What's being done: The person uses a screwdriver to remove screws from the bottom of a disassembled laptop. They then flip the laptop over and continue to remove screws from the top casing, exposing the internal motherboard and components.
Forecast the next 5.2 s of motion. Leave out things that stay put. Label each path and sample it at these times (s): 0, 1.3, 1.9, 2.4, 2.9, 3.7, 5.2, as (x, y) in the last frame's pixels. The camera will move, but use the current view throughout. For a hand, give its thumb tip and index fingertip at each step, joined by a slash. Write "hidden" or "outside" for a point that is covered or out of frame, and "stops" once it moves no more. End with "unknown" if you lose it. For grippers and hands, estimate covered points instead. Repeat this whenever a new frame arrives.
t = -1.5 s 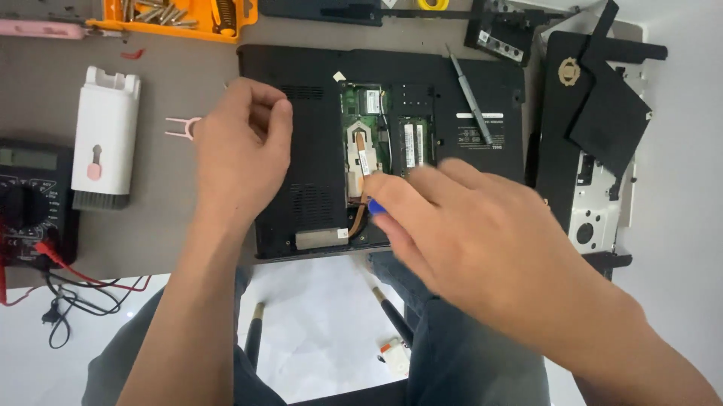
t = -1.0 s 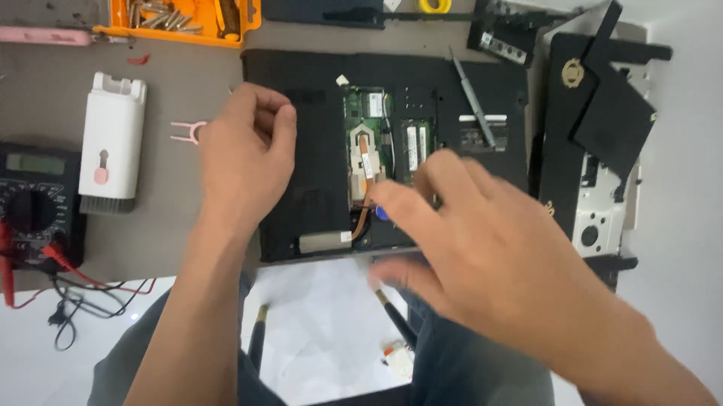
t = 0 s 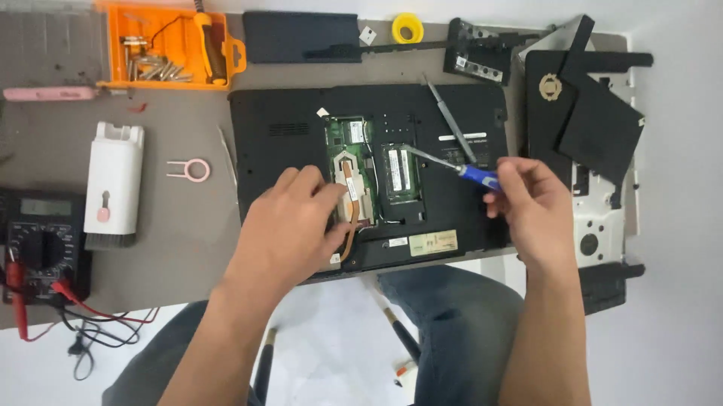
blue-handled screwdriver: (463, 171) (483, 174) (483, 178) (636, 160) (683, 143) (694, 147) (502, 159)
copper-pipe heatsink: (354, 209) (370, 207) (386, 213) (488, 212) (599, 83) (609, 79) (609, 79)
left hand: (346, 224)/(335, 198) (343, 212)/(346, 204) (363, 237)/(367, 208) (463, 227)/(469, 195) (587, 66)/(587, 57) (570, 83)/(568, 67) (354, 228)/(346, 195)
right hand: (503, 163)/(500, 169) (539, 138)/(513, 155) (537, 141)/(515, 159) (680, 157)/(623, 166) (699, 167)/(658, 164) (699, 174)/(668, 162) (550, 135)/(537, 162)

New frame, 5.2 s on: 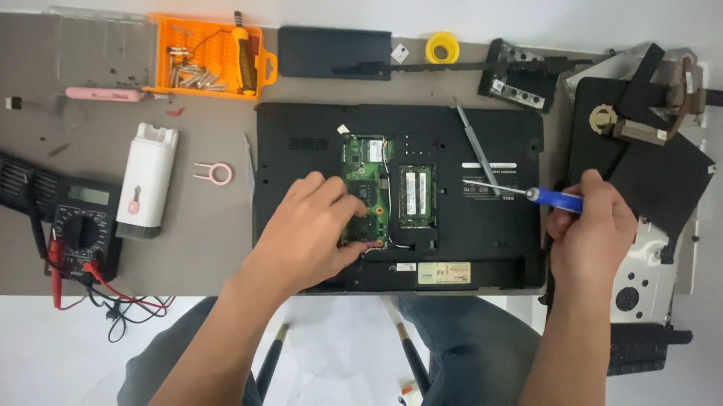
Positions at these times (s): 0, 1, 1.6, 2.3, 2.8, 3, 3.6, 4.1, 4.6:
blue-handled screwdriver: (533, 195) (531, 190) (539, 192) (569, 190) (556, 157) (416, 223) (267, 185) (272, 186) (257, 176)
square CPU chip: (357, 229) hidden (291, 67) (309, 45) (301, 48) stops
slim gray precision tool: (477, 149) (477, 149) (477, 149) (477, 149) (477, 149) (477, 149) (521, 146) hidden hidden
left hand: (363, 247)/(359, 213) (358, 205)/(359, 214) (281, 44)/(287, 50) (300, 47)/(310, 27) (469, 222)/(441, 192) (473, 219)/(469, 219) (283, 183)/(252, 172) (298, 185)/(249, 172) (280, 172)/(247, 178)
right hand: (592, 175)/(572, 204) (592, 173)/(571, 199) (599, 174)/(577, 200) (631, 179)/(607, 202) (545, 196)/(553, 193) (439, 269)/(450, 240) (523, 186)/(532, 184) (576, 181)/(583, 186) (530, 177)/(547, 182)

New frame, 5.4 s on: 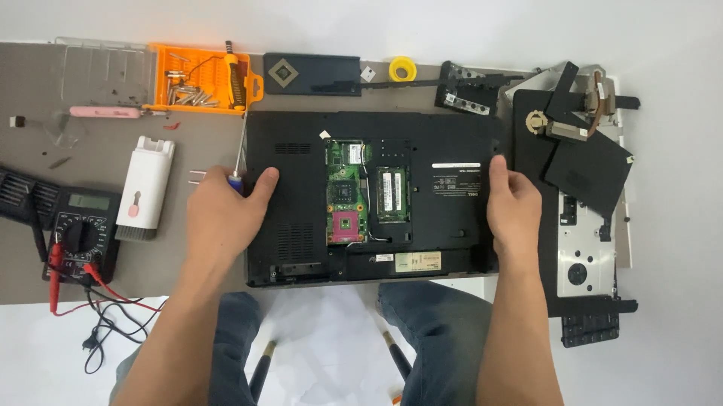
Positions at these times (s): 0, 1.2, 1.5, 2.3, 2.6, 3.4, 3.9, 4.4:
blue-handled screwdriver: (236, 176) (209, 177) (197, 178) (180, 224) (182, 245) (191, 303) (188, 280) (199, 236)
black Dell laptop: (373, 196) (376, 193) (385, 188) (411, 186) (410, 200) (418, 265) (392, 272) (376, 224)
left hand: (269, 168)/(231, 178) (264, 179)/(240, 183) (267, 194)/(252, 174) (266, 236)/(226, 201) (269, 251)/(243, 228) (233, 313)/(219, 250) (203, 278)/(228, 250) (210, 230)/(225, 217)
right hand: (496, 154)/(492, 174) (516, 145)/(506, 160) (586, 152)/(545, 140) (635, 197)/(595, 215) (622, 207)/(569, 239) (575, 249)/(540, 233) (534, 246)/(533, 237) (493, 240)/(508, 205)

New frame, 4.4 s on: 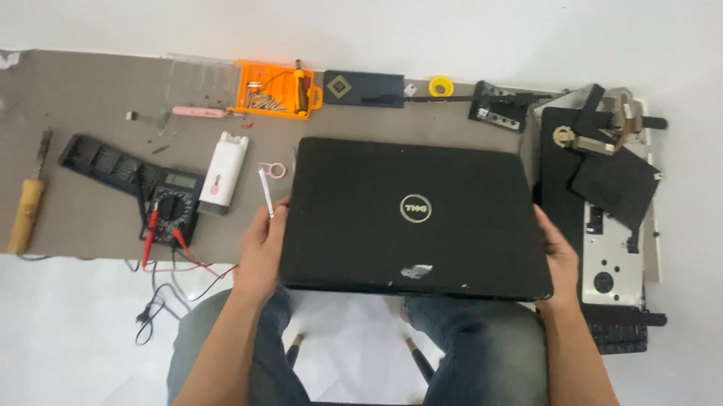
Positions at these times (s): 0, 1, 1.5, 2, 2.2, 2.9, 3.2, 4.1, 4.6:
blue-handled screwdriver: (271, 212) (280, 219) (280, 207) (280, 219) (275, 223) (250, 197) (245, 177) (265, 76) (255, 83)
black Dell laptop: (413, 218) (415, 216) (415, 212) (413, 217) (418, 218) (411, 214) (412, 200) (410, 166) (408, 162)
left hand: (281, 207)/(290, 200) (301, 204)/(297, 223) (317, 193)/(297, 212) (312, 205)/(292, 229) (309, 213)/(289, 242) (279, 174)/(296, 162) (273, 168)/(294, 136) (295, 46)/(281, 89) (288, 59)/(279, 92)
right hand: (520, 239)/(535, 209) (525, 241)/(527, 222) (516, 233)/(512, 232) (430, 275)/(435, 294) (411, 271)/(422, 297) (396, 271)/(442, 235) (396, 269)/(444, 232) (396, 270)/(442, 232) (402, 274)/(443, 235)

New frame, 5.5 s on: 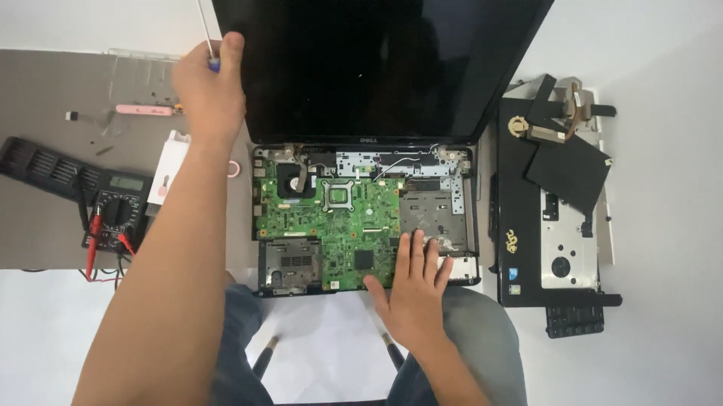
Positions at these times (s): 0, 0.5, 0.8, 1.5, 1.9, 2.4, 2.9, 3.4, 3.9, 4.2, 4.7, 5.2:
blue-handled screwdriver: (214, 61) (218, 56) (205, 65) (194, 194) (175, 139) (238, 153) (245, 150) (248, 152) (251, 151) (263, 141) (269, 127) (276, 131)
left hand: (236, 31)/(234, 72) (244, 29)/(241, 62) (229, 41)/(225, 68) (208, 196)/(200, 185) (178, 167)/(138, 141) (216, 161)/(216, 144) (223, 153)/(226, 144) (222, 156)/(225, 143) (227, 152)/(231, 142) (246, 138)/(253, 133) (252, 127)/(264, 83) (273, 114)/(280, 79)
right hand: (367, 279)/(405, 236) (360, 283)/(405, 241) (367, 280)/(408, 240) (395, 233)/(413, 243) (408, 204)/(418, 238) (413, 204)/(424, 237) stops

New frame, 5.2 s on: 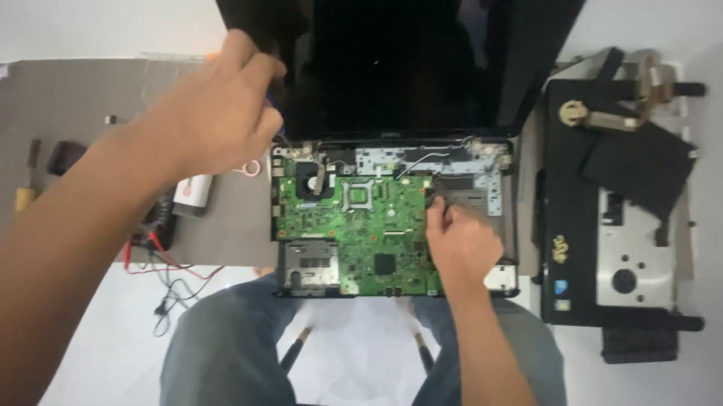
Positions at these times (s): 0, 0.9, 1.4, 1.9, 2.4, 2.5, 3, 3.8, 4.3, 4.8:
blue-handled screwdriver: (275, 124) (262, 125) (262, 125) (260, 133) (248, 127) (247, 123) (281, 137) (252, 148) (260, 140) (261, 138)
left hand: (267, 107)/(278, 67) (274, 100)/(223, 82) (239, 114)/(245, 85) (263, 101)/(223, 101) (256, 110)/(215, 118) (234, 99)/(211, 113) (266, 112)/(245, 120) (235, 137)/(222, 136) (248, 135)/(228, 129) (252, 134)/(227, 131)
right hand: (441, 202)/(448, 239) (442, 202)/(448, 242) (440, 202)/(447, 241) (440, 203)/(447, 241) (441, 203)/(449, 242) (441, 202)/(448, 241) (443, 195)/(449, 230) (434, 188)/(412, 213) (426, 189)/(411, 213) (438, 185)/(411, 214)

